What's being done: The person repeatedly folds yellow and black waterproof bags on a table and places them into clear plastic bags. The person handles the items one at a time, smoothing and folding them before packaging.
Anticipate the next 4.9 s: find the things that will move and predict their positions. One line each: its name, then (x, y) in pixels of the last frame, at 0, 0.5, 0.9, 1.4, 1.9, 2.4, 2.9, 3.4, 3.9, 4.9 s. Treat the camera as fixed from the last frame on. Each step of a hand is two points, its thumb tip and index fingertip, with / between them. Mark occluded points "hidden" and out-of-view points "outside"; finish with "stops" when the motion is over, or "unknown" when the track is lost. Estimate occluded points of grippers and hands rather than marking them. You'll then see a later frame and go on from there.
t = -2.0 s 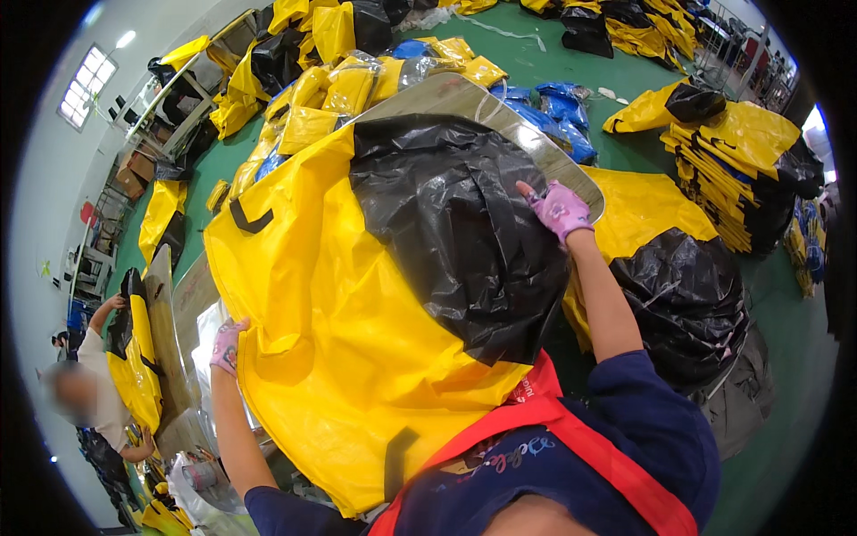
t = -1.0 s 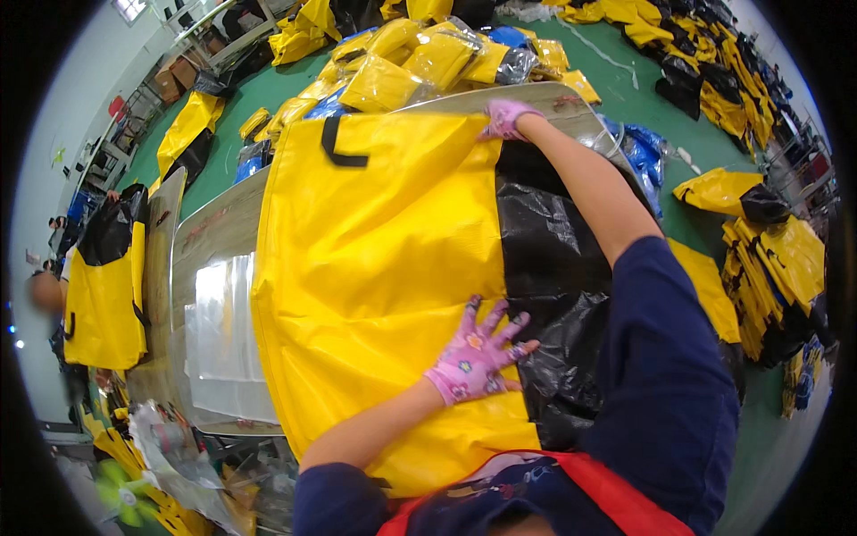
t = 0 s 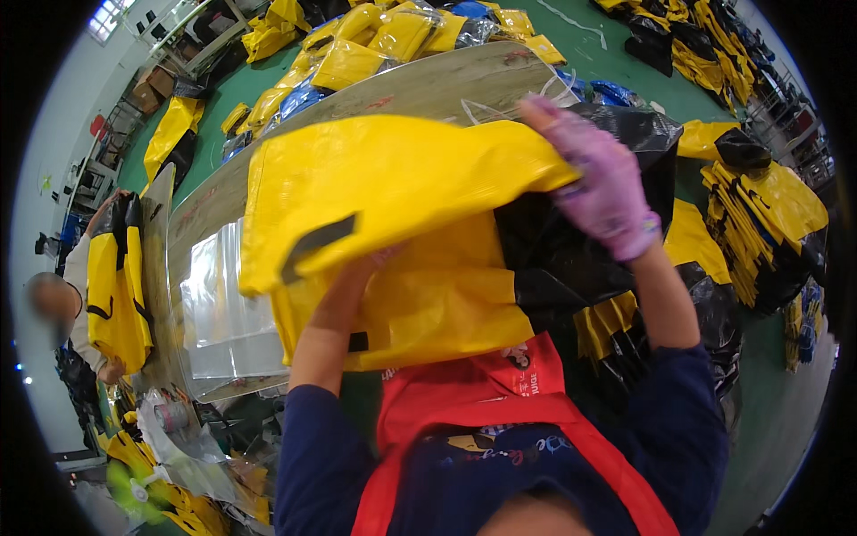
yellow and black waterproof bag: (442, 228) (439, 257) (465, 257) (477, 259) (459, 240) (426, 252) (474, 242) (485, 242) (406, 253) (405, 266)
left hand: (419, 234)/(411, 193) (280, 218)/(266, 192) (403, 264)/(398, 218) (434, 251)/(431, 212) (453, 261)/(469, 225) (275, 321)/(263, 302) (472, 246)/(475, 210) (548, 243)/(551, 205) (472, 254)/(487, 231) (251, 299)/(255, 288)
right hand: (548, 171)/(517, 129) (527, 326)/(511, 303) (547, 221)/(562, 180) (547, 312)/(535, 296) (531, 211)/(534, 205) (533, 198)/(548, 195) (529, 204)/(547, 202) (642, 203)/(653, 197) (484, 266)/(456, 236) (396, 267)/(387, 237)

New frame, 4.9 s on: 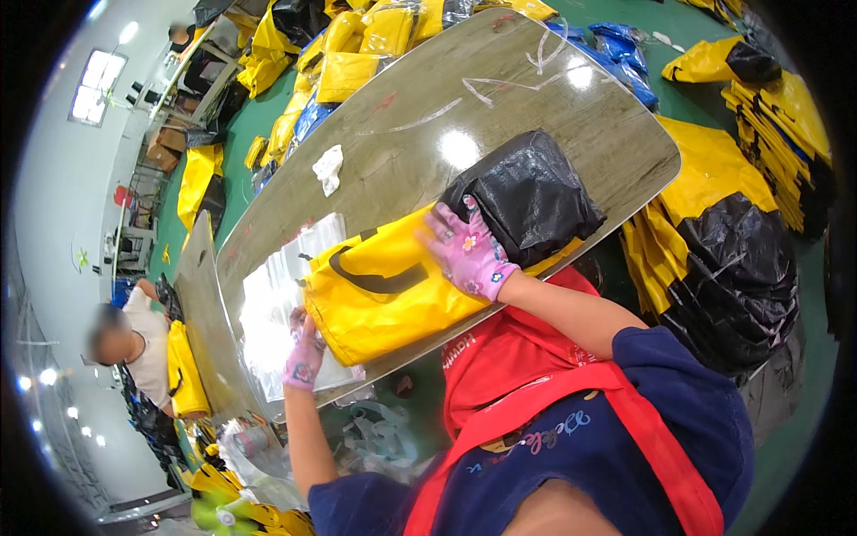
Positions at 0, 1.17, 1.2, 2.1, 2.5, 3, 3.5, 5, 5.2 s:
yellow and black waterproof bag: (449, 255) (508, 212) (509, 205) (542, 263) (515, 217) (527, 236) (532, 230) (541, 253) (516, 275)
clear plastic bag: hidden hidden hidden (306, 296) (306, 296) (306, 296) (308, 302) (385, 275) (386, 274)
left hand: (308, 318)/(311, 307) (538, 139)/(473, 103) (540, 135)/(479, 98) (522, 217)/(524, 191) (484, 231)/(453, 218) (361, 160)/(351, 158) (333, 299)/(313, 288) (423, 277)/(417, 251) (422, 279)/(422, 253)
right hand: (439, 259)/(424, 232) (481, 247)/(477, 233) (481, 245)/(479, 232) (602, 256)/(589, 226) (556, 204)/(554, 207) (570, 210)/(572, 212) (574, 203)/(576, 209) (600, 232)/(589, 231) (577, 247)/(567, 245)

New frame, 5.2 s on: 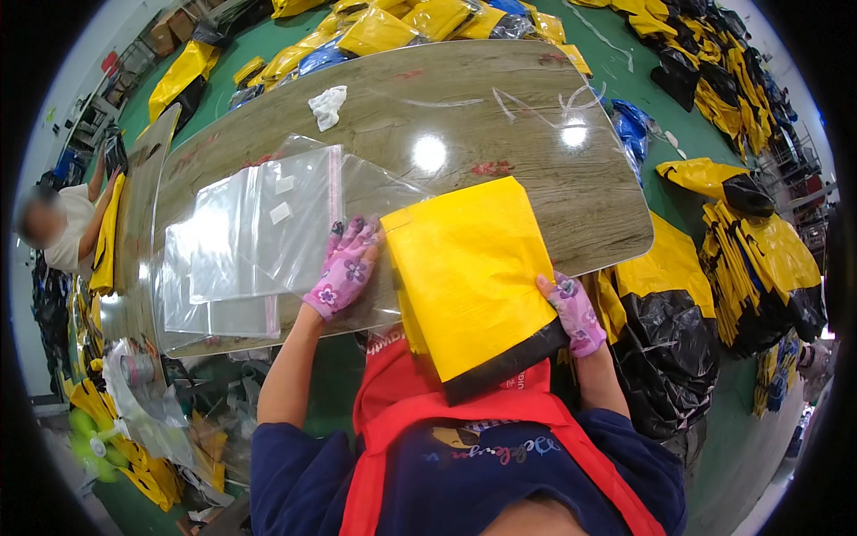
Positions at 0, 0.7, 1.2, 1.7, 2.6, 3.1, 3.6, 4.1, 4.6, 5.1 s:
yellow and black waterproof bag: (471, 284) (427, 327) (414, 342) (406, 347) (393, 344) (416, 343) (463, 338) (454, 339) (467, 287) (481, 310)
clear plastic bag: (341, 234) (341, 231) (354, 235) (343, 244) (365, 230) (415, 238) (444, 253) (456, 264) (448, 247) (444, 246)
left hand: (374, 254)/(383, 229) (368, 273)/(372, 248) (384, 270)/(388, 250) (381, 299)/(381, 271) (326, 309)/(303, 289) (392, 389)/(374, 351) (413, 334)/(397, 314) (430, 410)/(431, 370) (460, 349)/(449, 330) (543, 342)/(568, 282)
right hand: (541, 278)/(530, 274) (483, 330)/(480, 320) (478, 349)/(486, 347) (432, 224)/(438, 237) (450, 315)/(450, 310) (466, 327)/(464, 307) (522, 302)/(506, 290) (511, 378)/(499, 339) (548, 333)/(540, 298) (537, 364)/(555, 285)

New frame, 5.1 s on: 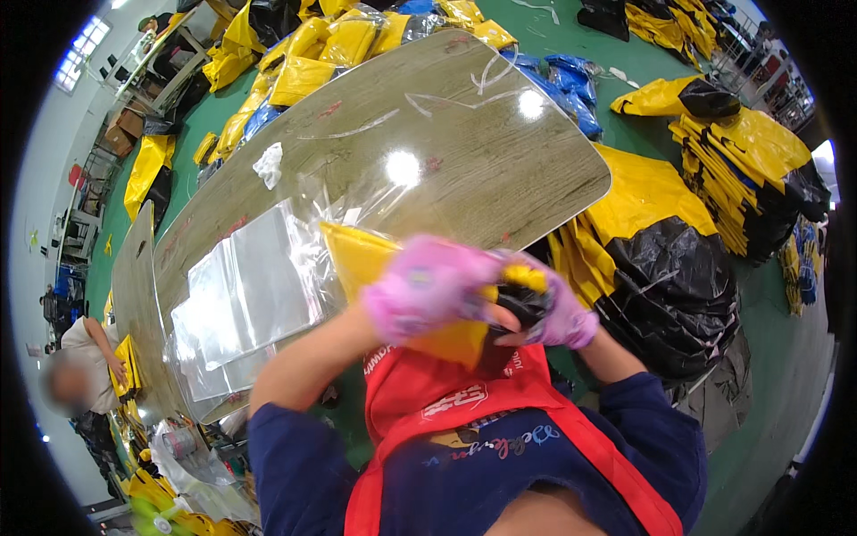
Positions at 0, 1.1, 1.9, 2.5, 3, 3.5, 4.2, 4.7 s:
yellow and black waterproof bag: (428, 301) (420, 179) (434, 156) (449, 329) (429, 259) (440, 222) (456, 332) (435, 292)
clear plastic bag: (368, 255) (362, 155) (365, 103) (427, 292) (386, 261) (433, 237) (444, 303) (427, 267)
left hand: (494, 316)/(503, 251) (453, 289)/(441, 273) (332, 235)/(308, 186) (428, 405)/(416, 367) (440, 368)/(385, 321) (305, 359)/(268, 188) (308, 205)/(333, 210) (347, 211)/(357, 203)
right hand: (504, 338)/(501, 258) (511, 221)/(521, 172) (539, 215)/(532, 184) (511, 395)/(500, 345) (522, 306)/(509, 207) (556, 154)/(537, 143) (484, 132)/(477, 146) (349, 197)/(347, 192)

